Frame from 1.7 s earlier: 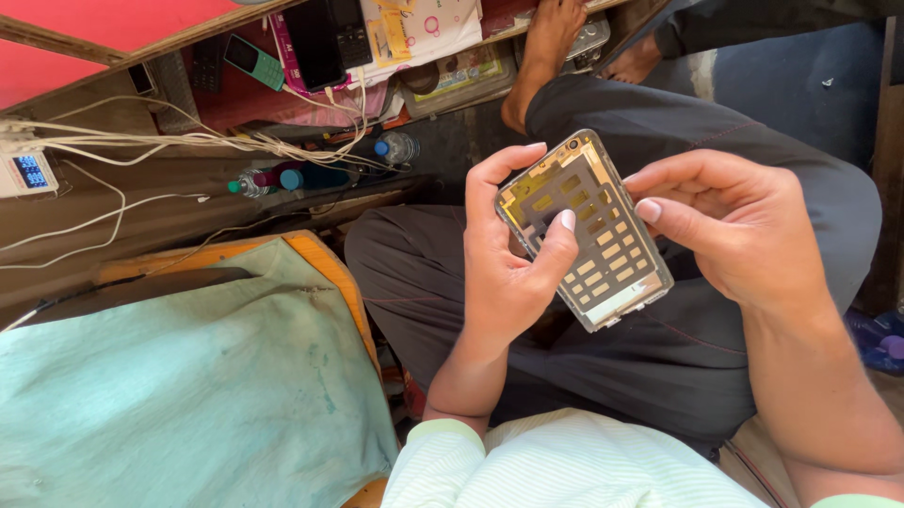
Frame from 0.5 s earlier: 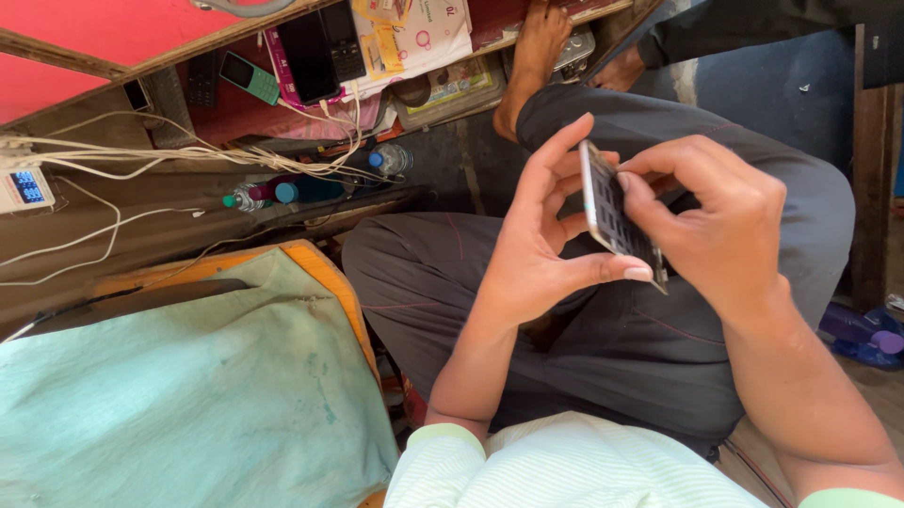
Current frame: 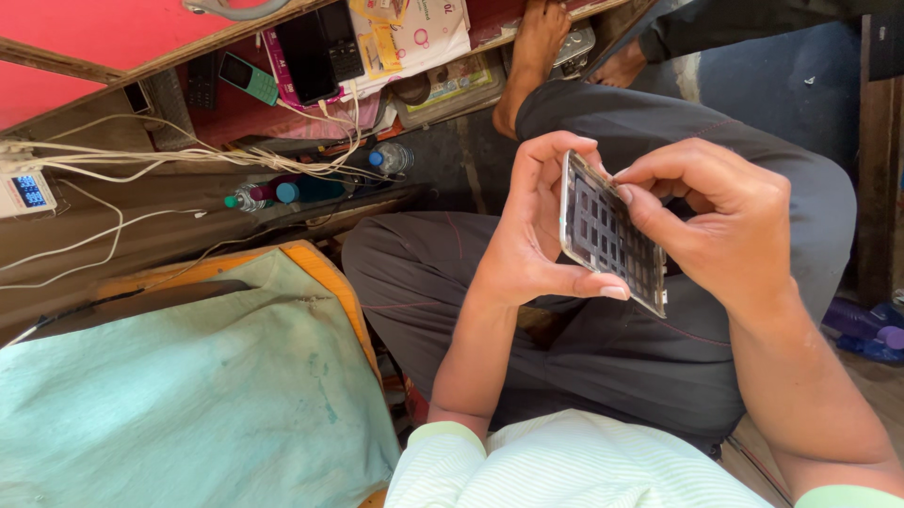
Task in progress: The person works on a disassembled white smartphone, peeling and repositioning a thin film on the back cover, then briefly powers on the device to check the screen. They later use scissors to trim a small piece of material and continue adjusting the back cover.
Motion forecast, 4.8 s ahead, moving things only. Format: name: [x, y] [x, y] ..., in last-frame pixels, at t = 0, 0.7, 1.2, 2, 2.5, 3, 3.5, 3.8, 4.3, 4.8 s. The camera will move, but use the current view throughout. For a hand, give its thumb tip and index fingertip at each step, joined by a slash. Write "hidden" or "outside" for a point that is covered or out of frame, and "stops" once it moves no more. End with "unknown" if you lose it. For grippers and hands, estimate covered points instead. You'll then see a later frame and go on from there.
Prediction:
smartphone back frame with grid pattern: [612, 233] [617, 235] [598, 275] [581, 306] [595, 246] [602, 241] [601, 243] [603, 245] [606, 236] [610, 222]
left hand: [614, 291]/[575, 157] [617, 293]/[571, 160] [582, 326]/[589, 187] [523, 320]/[600, 196] [592, 302]/[563, 174] [615, 296]/[572, 172] [602, 291]/[569, 166] [613, 302]/[584, 175] [611, 292]/[581, 164] [613, 285]/[582, 156]
right hand: [630, 188]/[633, 174] [630, 190]/[639, 172] [644, 230]/[631, 224] [633, 256]/[618, 257] [613, 209]/[615, 191] [614, 204]/[618, 191] [612, 206]/[613, 191] [606, 212]/[613, 196] [612, 204]/[615, 181] [619, 190]/[616, 171]

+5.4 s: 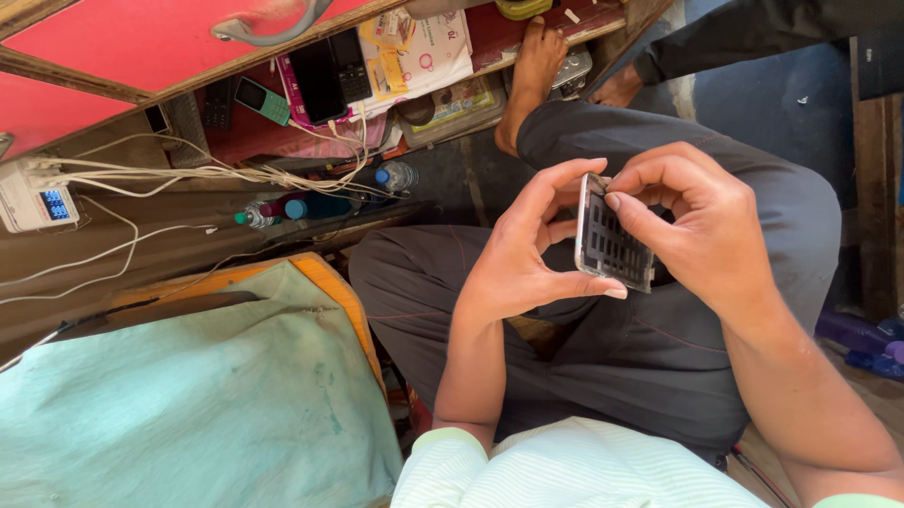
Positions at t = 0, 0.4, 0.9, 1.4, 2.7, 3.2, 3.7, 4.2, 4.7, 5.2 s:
smartphone back frame with grid pattern: [613, 234] [606, 248] [613, 254] outside outside stops
small thin strip: hidden hidden hidden [720, 120] [581, 187] [530, 169] [531, 168] [527, 163] [523, 154] [509, 147]
left hand: [618, 298]/[594, 172] [597, 304]/[589, 175] [595, 296]/[590, 174] outside [564, 192]/[568, 176] [507, 174]/[507, 160] [502, 173]/[504, 164] [510, 153]/[511, 145] [509, 150]/[508, 143] [497, 139]/[495, 131]
right hand: [617, 201]/[618, 188] [610, 210]/[614, 191] [633, 185]/[636, 178] [735, 105]/[721, 121] [612, 179]/[595, 177] [621, 160]/[606, 156] [611, 165]/[599, 161] [799, 285]/[795, 276] [594, 44]/[592, 28] [607, 25]/[615, 1]

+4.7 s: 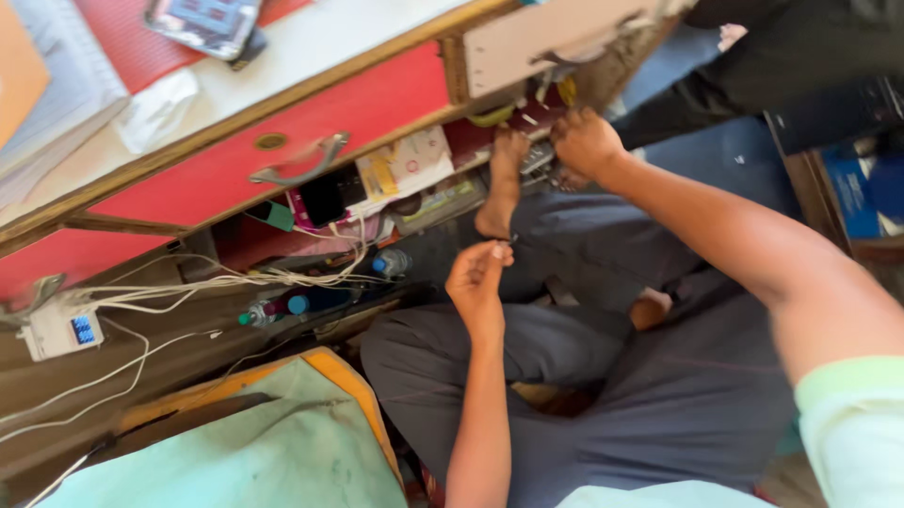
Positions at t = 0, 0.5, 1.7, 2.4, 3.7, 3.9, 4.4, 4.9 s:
small thin strip: [510, 241] [497, 238] outside outside [414, 10] stops
yellow-handled scissors: [568, 93] hidden [623, 224] [522, 126] [504, 124] stops
left hand: [498, 240]/[495, 233] [486, 232]/[483, 226] outside [398, 4]/outside [399, 16]/[393, 12] stops
right hand: [555, 146]/[551, 133] [563, 130]/[566, 112] [642, 264]/[589, 234] [568, 139]/[497, 163] [534, 145]/[482, 154] stops

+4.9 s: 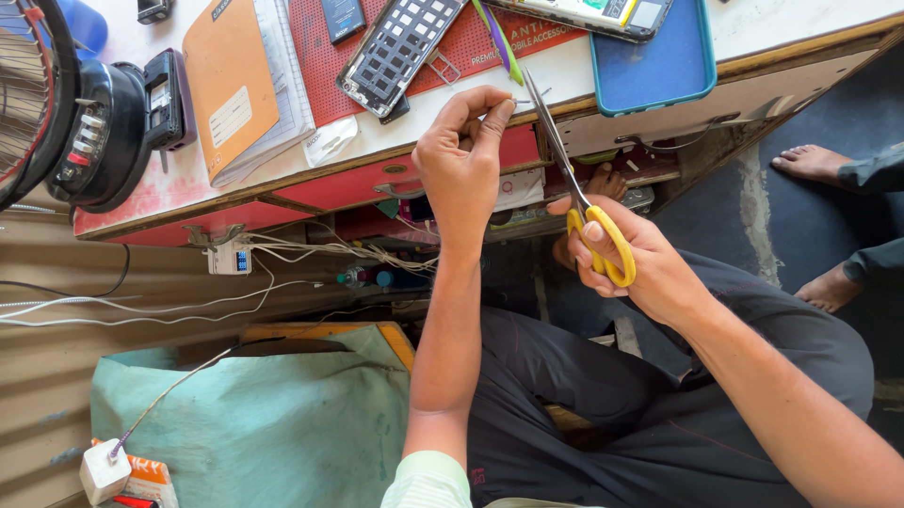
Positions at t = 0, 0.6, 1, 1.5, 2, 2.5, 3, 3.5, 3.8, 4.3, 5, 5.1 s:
small thin strip: [521, 102] [521, 101] [521, 101] [522, 99] [522, 99] [520, 95] [517, 90] [527, 168] [532, 172] [539, 175] stops
yellow-handled scissors: [576, 195] [576, 195] [576, 194] [579, 192] [578, 191] [579, 190] [587, 190] [584, 229] [583, 241] stops
left hand: [507, 102]/[504, 99] [508, 103]/[505, 99] [508, 103]/[502, 100] [508, 101]/[503, 98] [509, 100]/[504, 98] [505, 98]/[499, 92] [504, 99]/[497, 92] [513, 177]/[507, 169] [514, 182]/[509, 173] [521, 185]/[519, 175] stops
right hand: [590, 224]/[554, 212] [589, 224]/[557, 211] [588, 224]/[556, 213] [595, 219]/[560, 211] [593, 218]/[561, 210] [595, 214]/[561, 207] [600, 218]/[567, 206] [583, 290]/[570, 233] [586, 301]/[569, 244] [594, 306]/[572, 247] [592, 296]/[573, 247] [592, 296]/[573, 246]

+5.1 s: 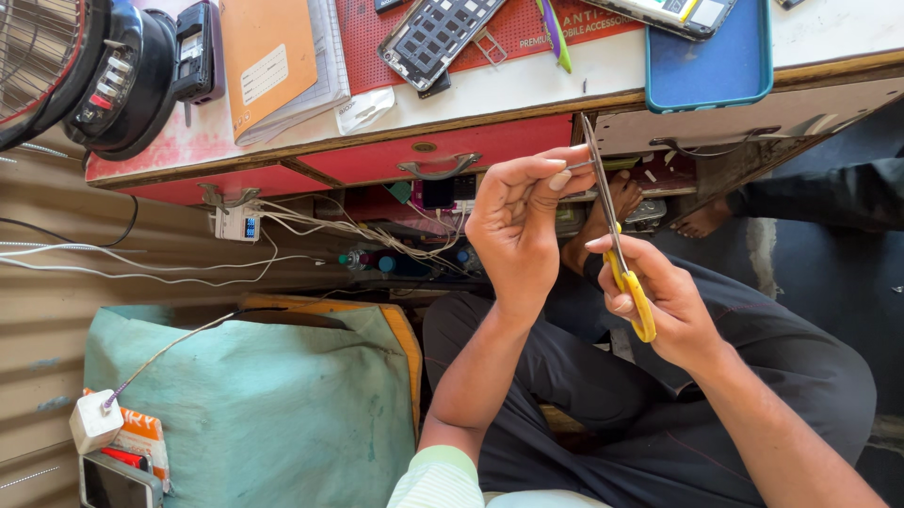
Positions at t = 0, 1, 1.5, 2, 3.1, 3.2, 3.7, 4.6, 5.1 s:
smartphone back frame with grid pattern: [441, 28] [441, 28] [441, 28] [441, 28] [441, 28] [441, 28] outside [562, 325] [598, 326]
small thin strip: [579, 165] [499, 247] [534, 258] [545, 274] [530, 290] [547, 283] [589, 250] hidden hidden
yellow-handled scissors: [614, 237] outside outside outside outside outside outside hidden hidden
left hand: [559, 173]/[558, 164] [491, 249]/[489, 243] [521, 261]/[520, 254] [532, 275]/[533, 269] [514, 296]/[507, 280] [492, 269]/[486, 256] [501, 33]/outside [574, 359]/[569, 268] [517, 324]/[541, 253]
right hand: [610, 297]/[596, 245] outside [842, 73]/[863, 46] [679, 84]/[688, 68] [554, 296]/[553, 283] [564, 293]/[563, 282] [605, 261]/[604, 250] [595, 308]/[594, 291] [664, 312]/[665, 301]

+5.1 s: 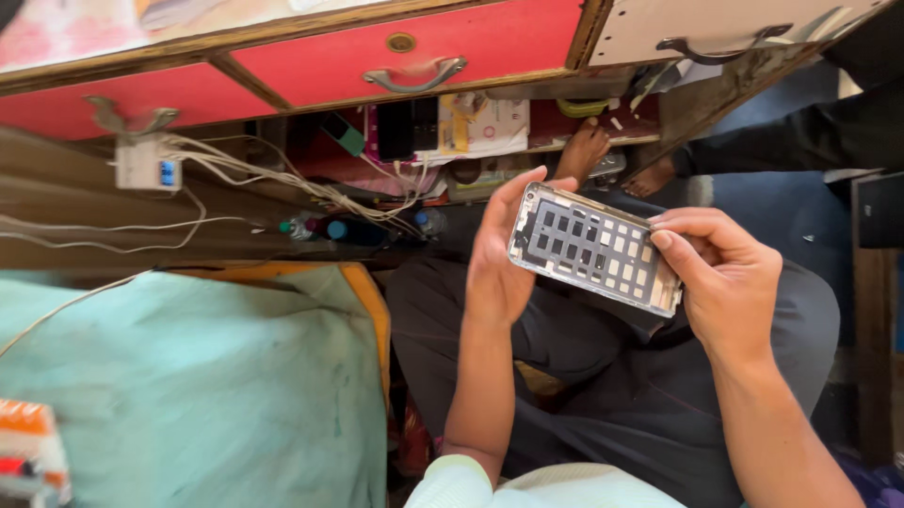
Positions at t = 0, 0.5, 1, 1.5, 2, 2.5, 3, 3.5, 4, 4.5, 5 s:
smartphone back frame with grid pattern: [599, 250] [575, 266] [593, 283] [596, 286] [598, 294] [595, 290] [594, 288] [600, 294] [599, 301] [592, 305] [591, 305]
left hand: [517, 247]/[535, 173] [551, 260]/[539, 216] [584, 277]/[577, 219] [588, 283]/[581, 226] [592, 286]/[584, 223] [587, 281]/[578, 222] [590, 282]/[578, 224] [606, 291]/[582, 228] [611, 318]/[592, 237] [578, 304]/[579, 238] [576, 306]/[577, 241]
right hand: [661, 235]/[662, 224] [627, 261]/[629, 251] [613, 247]/[615, 242] [612, 255]/[615, 243] [616, 262]/[612, 249] [612, 253]/[616, 247] [609, 254]/[614, 246] [608, 261]/[608, 253] [607, 268]/[604, 263] [597, 266]/[598, 257] [596, 269]/[594, 256]

